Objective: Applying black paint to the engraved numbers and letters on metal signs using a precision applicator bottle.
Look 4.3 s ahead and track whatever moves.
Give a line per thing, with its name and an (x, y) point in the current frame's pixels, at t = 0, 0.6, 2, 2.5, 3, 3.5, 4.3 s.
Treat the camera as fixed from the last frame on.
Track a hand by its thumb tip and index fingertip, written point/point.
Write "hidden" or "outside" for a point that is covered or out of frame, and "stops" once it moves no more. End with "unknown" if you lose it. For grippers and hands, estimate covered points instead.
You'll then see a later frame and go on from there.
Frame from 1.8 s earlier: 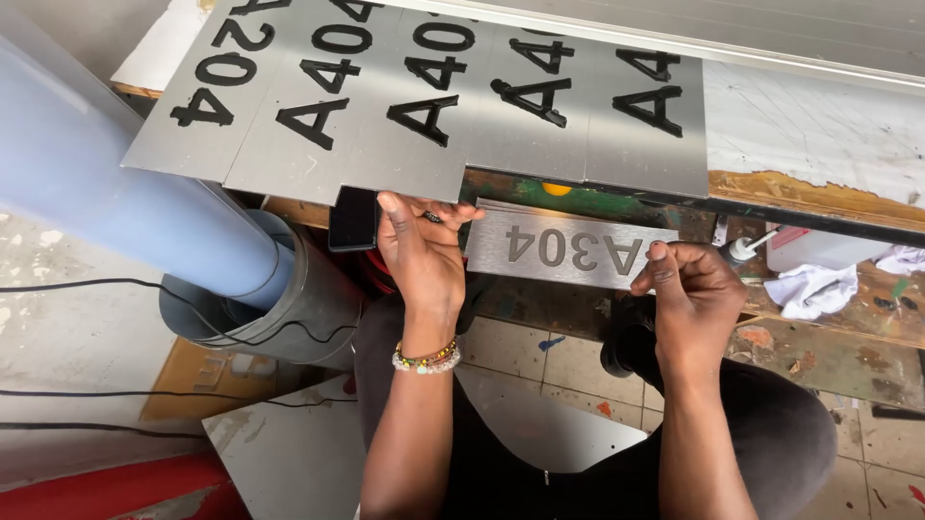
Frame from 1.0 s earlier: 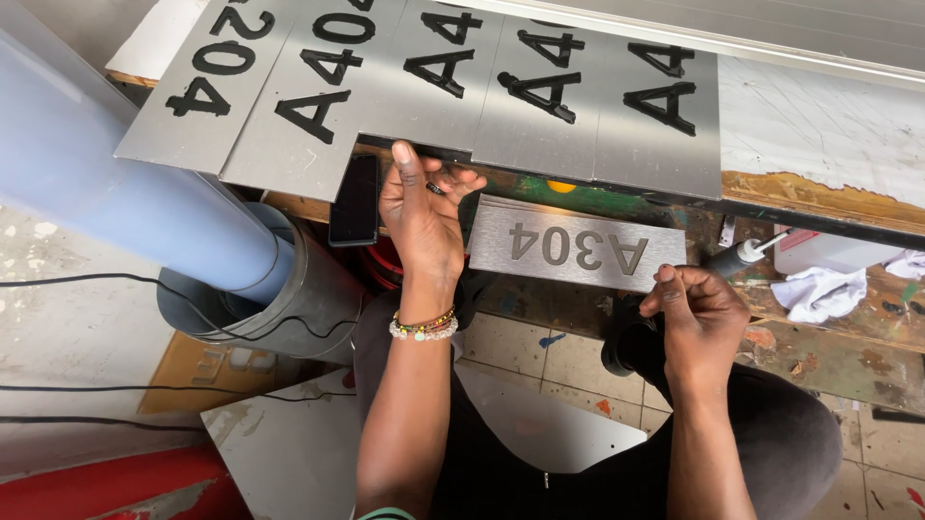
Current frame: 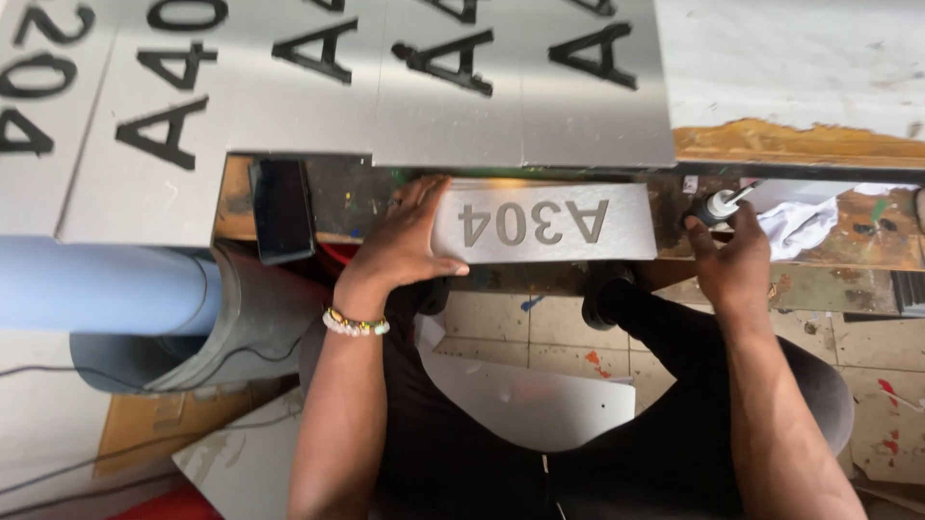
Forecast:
needle-tip bottle of black paint: (711, 209) (628, 189) (553, 186) (550, 186) (563, 185) (573, 187) (563, 199)
right hand: (692, 219)/(715, 216) (646, 189)/(648, 208) (555, 181)/(557, 198) (548, 180)/(560, 204) (562, 181)/(566, 203) (569, 184)/(572, 203) (558, 204)/(572, 211)

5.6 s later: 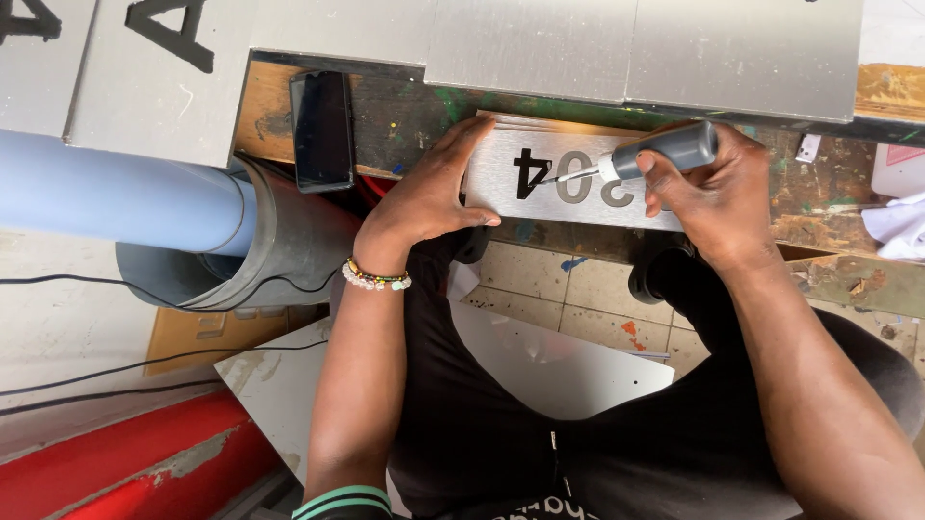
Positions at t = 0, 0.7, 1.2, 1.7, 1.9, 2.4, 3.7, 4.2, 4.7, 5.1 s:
needle-tip bottle of black paint: (661, 153) (684, 139) (695, 144) (710, 138) (719, 144) (739, 160) (697, 149) (696, 164) (740, 155) (751, 152)
right hand: (636, 158)/(654, 170) (666, 132)/(664, 161) (678, 133)/(681, 170) (692, 123)/(696, 183) (701, 129)/(703, 188) (712, 154)/(718, 193) (669, 146)/(675, 184) (671, 172)/(683, 160) (716, 151)/(715, 192) (732, 140)/(727, 165)

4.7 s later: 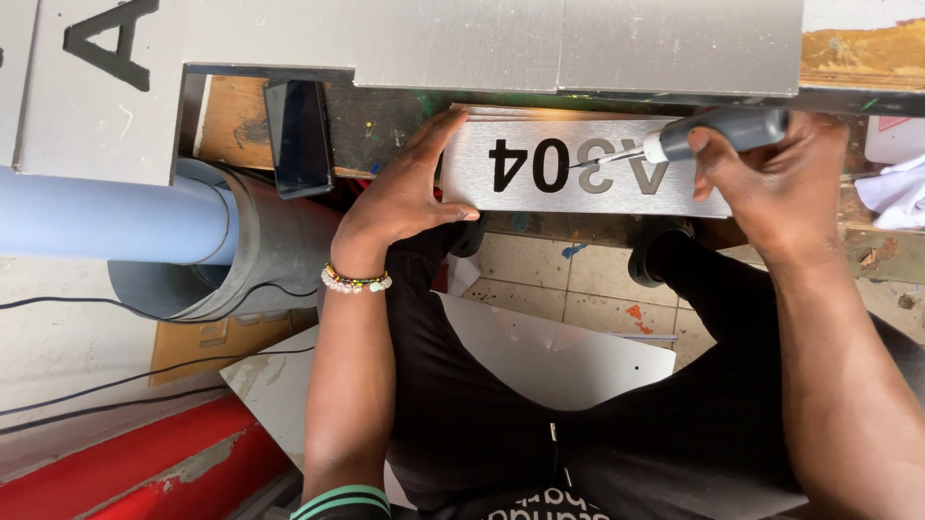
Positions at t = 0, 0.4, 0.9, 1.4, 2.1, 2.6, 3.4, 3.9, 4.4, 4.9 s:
needle-tip bottle of black paint: (715, 133) (728, 128) (745, 133) (739, 145) (758, 143) (727, 131) (708, 119) (737, 124) (739, 125) (763, 124)
right hand: (691, 130)/(692, 173) (708, 117)/(704, 144) (724, 126)/(731, 180) (710, 147)/(715, 166) (734, 144)/(736, 179) (709, 127)/(713, 164) (719, 119)/(716, 160) (741, 112)/(746, 123) (744, 118)/(740, 163) (767, 111)/(759, 144)

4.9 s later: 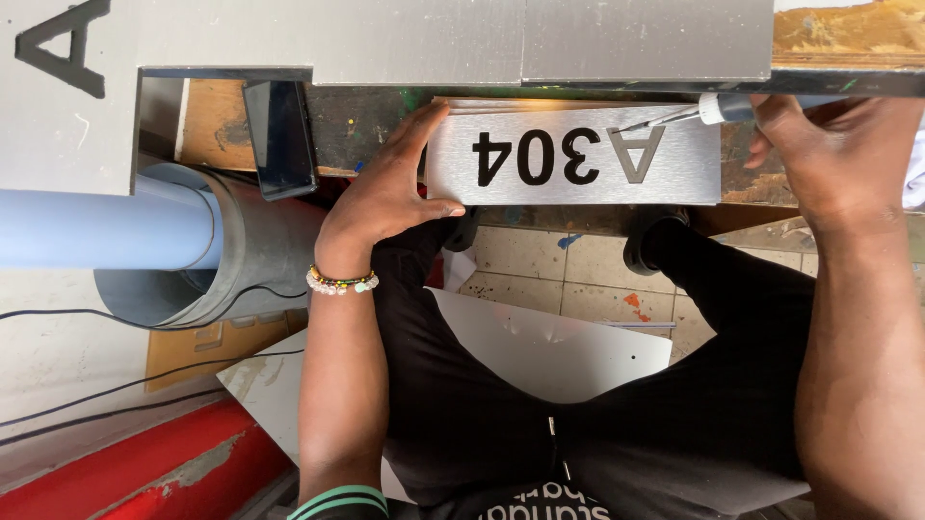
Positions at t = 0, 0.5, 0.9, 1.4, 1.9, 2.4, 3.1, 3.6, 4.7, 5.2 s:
needle-tip bottle of black paint: (752, 107) (784, 116) (801, 127) (821, 131) (808, 117) (799, 112) (789, 114) (772, 114) (785, 113) (813, 115)
right hand: (755, 93)/(748, 128) (763, 100)/(758, 154) (771, 118)/(771, 169) (793, 121)/(800, 160) (808, 112)/(807, 171) (806, 116)/(804, 144) (803, 111)/(790, 151) (771, 96)/(767, 139) (788, 96)/(783, 134) (817, 92)/(810, 121)

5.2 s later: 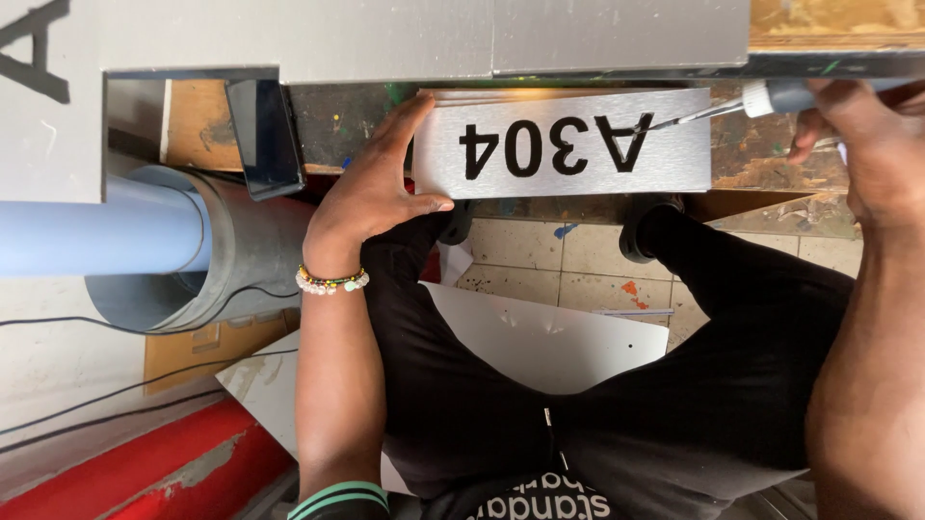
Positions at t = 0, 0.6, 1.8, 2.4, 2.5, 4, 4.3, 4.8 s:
needle-tip bottle of black paint: (807, 95) (853, 357) (801, 481) outside outside (758, 62) (761, 57) (757, 68)
left hand: (448, 208)/(430, 98) (450, 209)/(435, 103) (395, 209)/(395, 112) (430, 181)/(421, 84) (437, 170)/(433, 69) (435, 175)/(416, 73) stops
right hand: (810, 72)/(803, 102) (878, 361)/(851, 365) (805, 491)/(790, 487) outside outside/(920, 357) (778, 51)/(785, 87) (786, 34)/(793, 63) (754, 41)/(745, 75)

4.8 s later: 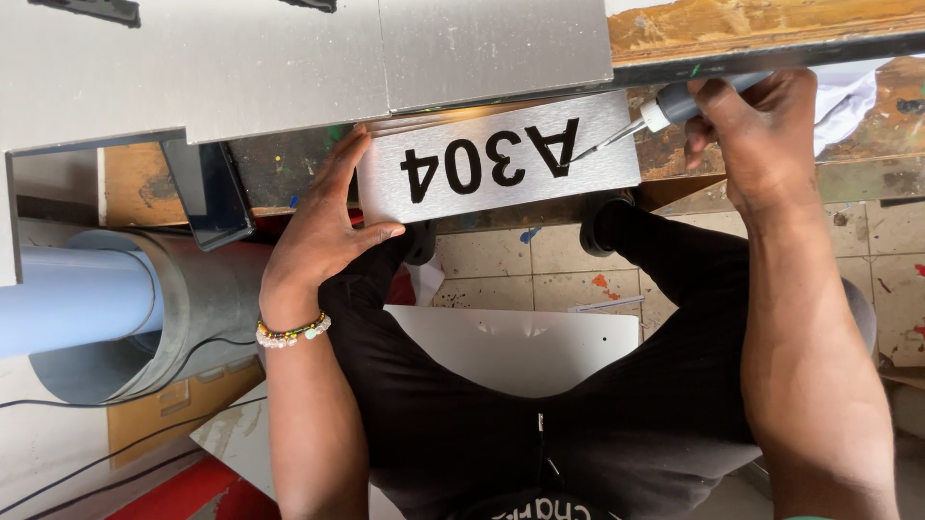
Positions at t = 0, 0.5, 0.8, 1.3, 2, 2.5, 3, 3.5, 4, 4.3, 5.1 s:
metal sign engraved A304: (499, 160) (499, 160) (499, 160) (499, 164) (492, 204) (546, 316) (585, 310) (639, 235) (703, 108) (707, 53) outside
needle-tip bottle of black paint: (694, 100) (670, 96) (667, 95) (739, 149) (676, 269) (694, 290) (832, 374) (828, 231) (896, 194) outside (851, 199)
left hand: (400, 228)/(368, 134) (402, 227)/(369, 135) (408, 231)/(366, 134) (418, 239)/(383, 137) (448, 305)/(390, 219) (485, 455)/(382, 353) (546, 515)/(372, 387) outside/(456, 349) (762, 439)/(590, 274) (745, 338)/(636, 241) (756, 132)/(639, 130)
right hand: (687, 75)/(683, 106) (674, 75)/(685, 94) (673, 71)/(685, 80) (731, 169)/(724, 139) (655, 294)/(652, 268) (657, 299)/(660, 287) (773, 351)/(744, 327) (790, 182)/(794, 193) (839, 144)/(840, 117) (848, 69)/(855, 65) (802, 154)/(778, 133)

